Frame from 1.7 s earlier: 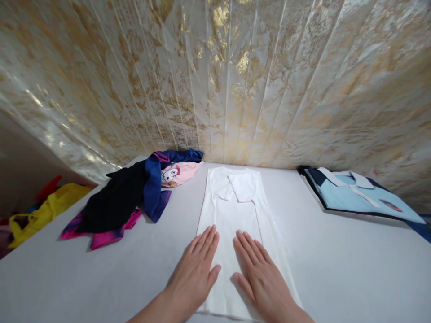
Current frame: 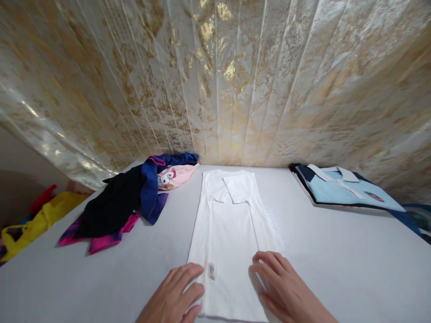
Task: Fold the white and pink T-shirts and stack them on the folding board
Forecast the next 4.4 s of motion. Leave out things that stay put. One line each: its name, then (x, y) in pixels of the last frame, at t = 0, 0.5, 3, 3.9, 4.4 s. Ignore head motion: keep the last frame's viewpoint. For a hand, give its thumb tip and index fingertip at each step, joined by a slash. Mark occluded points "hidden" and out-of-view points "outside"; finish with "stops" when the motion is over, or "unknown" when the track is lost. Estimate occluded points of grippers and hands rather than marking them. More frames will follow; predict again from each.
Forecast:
white T-shirt with pink print: (232, 236) (232, 236) (232, 236) (228, 225) (229, 222)
left hand: (192, 299)/(200, 296) (212, 319)/(213, 319) unknown
right hand: (268, 288)/(252, 274) (275, 273)/(258, 263) unknown

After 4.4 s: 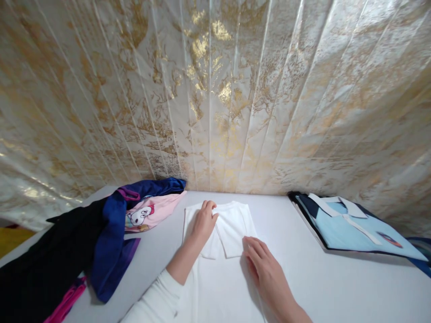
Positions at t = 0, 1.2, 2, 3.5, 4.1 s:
left hand: (212, 214)/(216, 210) (247, 264)/(239, 238) (191, 209)/(193, 210) (212, 213)/(215, 214) (208, 258)/(213, 258)
right hand: (252, 257)/(242, 257) (236, 220)/(230, 210) (216, 213)/(213, 214) (228, 203)/(225, 206) (228, 204)/(224, 206)

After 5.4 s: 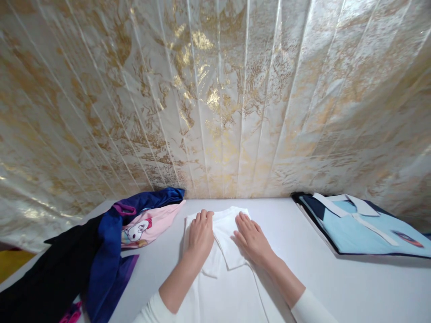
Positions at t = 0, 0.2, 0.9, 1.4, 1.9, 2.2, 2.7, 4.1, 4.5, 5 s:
white T-shirt with pink print: (224, 278) (224, 278) (224, 278) (221, 265) (216, 267) (219, 267) (221, 268) (226, 271) stops
left hand: (209, 226)/(216, 218) (225, 246)/(228, 228) (197, 222)/(197, 210) (188, 212)/(198, 209) (192, 209)/(197, 212) (193, 211)/(198, 213) (196, 212)/(205, 209) (225, 233)/(214, 213) (215, 234)/(221, 224) (218, 234)/(224, 222)
right hand: (237, 231)/(238, 216) (242, 226)/(238, 213) (235, 230)/(241, 215) (229, 219)/(227, 211) (219, 216)/(218, 217) (220, 218)/(220, 222) (222, 214)/(224, 219) (244, 215)/(234, 207) (229, 231)/(233, 215) (236, 228)/(235, 214)

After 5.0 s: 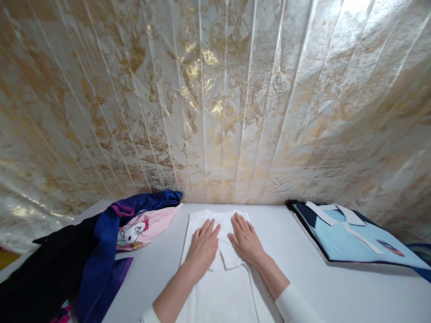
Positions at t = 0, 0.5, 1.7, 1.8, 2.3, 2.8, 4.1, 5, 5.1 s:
white T-shirt with pink print: (222, 278) (222, 278) (221, 274) (221, 276) (224, 283) (224, 283) hidden (224, 251) (223, 251)
left hand: (214, 239)/(220, 226) (214, 241)/(220, 227) (196, 214)/(195, 209) (197, 213)/(195, 207) (202, 262)/(205, 241) (232, 287)/(238, 255) unknown
right hand: (232, 233)/(231, 219) (218, 244)/(220, 226) (194, 258)/(195, 234) (193, 260)/(194, 235) (233, 249)/(229, 232) (248, 246)/(243, 228) unknown

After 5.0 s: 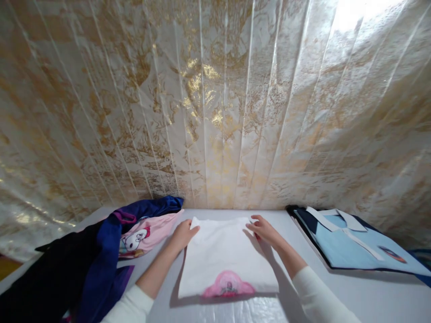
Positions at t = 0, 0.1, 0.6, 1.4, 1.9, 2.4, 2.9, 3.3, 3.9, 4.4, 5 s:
white T-shirt with pink print: (226, 258) (225, 258) (225, 255) (221, 261) (221, 261) (220, 262) (216, 263) (218, 265) (218, 265) (218, 263) (220, 261)
right hand: (248, 221)/(248, 217) (249, 227)/(247, 216) (252, 232)/(248, 223) (252, 248)/(248, 239) (264, 272)/(254, 263) (261, 263)/(257, 256) (242, 220)/(240, 214) (246, 229)/(242, 214) (233, 267)/(234, 246) (232, 267)/(235, 245) (235, 265)/(236, 245)

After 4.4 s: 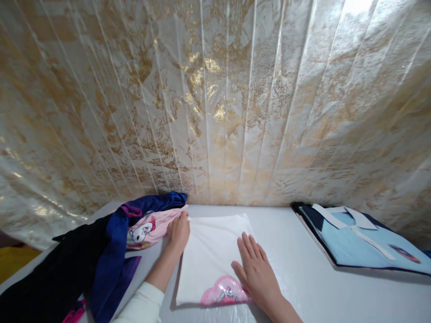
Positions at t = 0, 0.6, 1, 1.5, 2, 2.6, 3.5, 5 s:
left hand: (185, 222)/(187, 217) (215, 277)/(216, 254) (184, 281)/(193, 259) (182, 282)/(196, 262) (220, 306)/(226, 277) (217, 288)/(227, 276) (213, 286)/(227, 276) (222, 306)/(233, 284)
right hand: (235, 263)/(237, 241) (238, 261)/(239, 241) (228, 309)/(220, 274) (222, 274)/(222, 248) (233, 299)/(230, 257) (228, 285)/(224, 259) (240, 287)/(235, 253) (243, 313)/(234, 260)

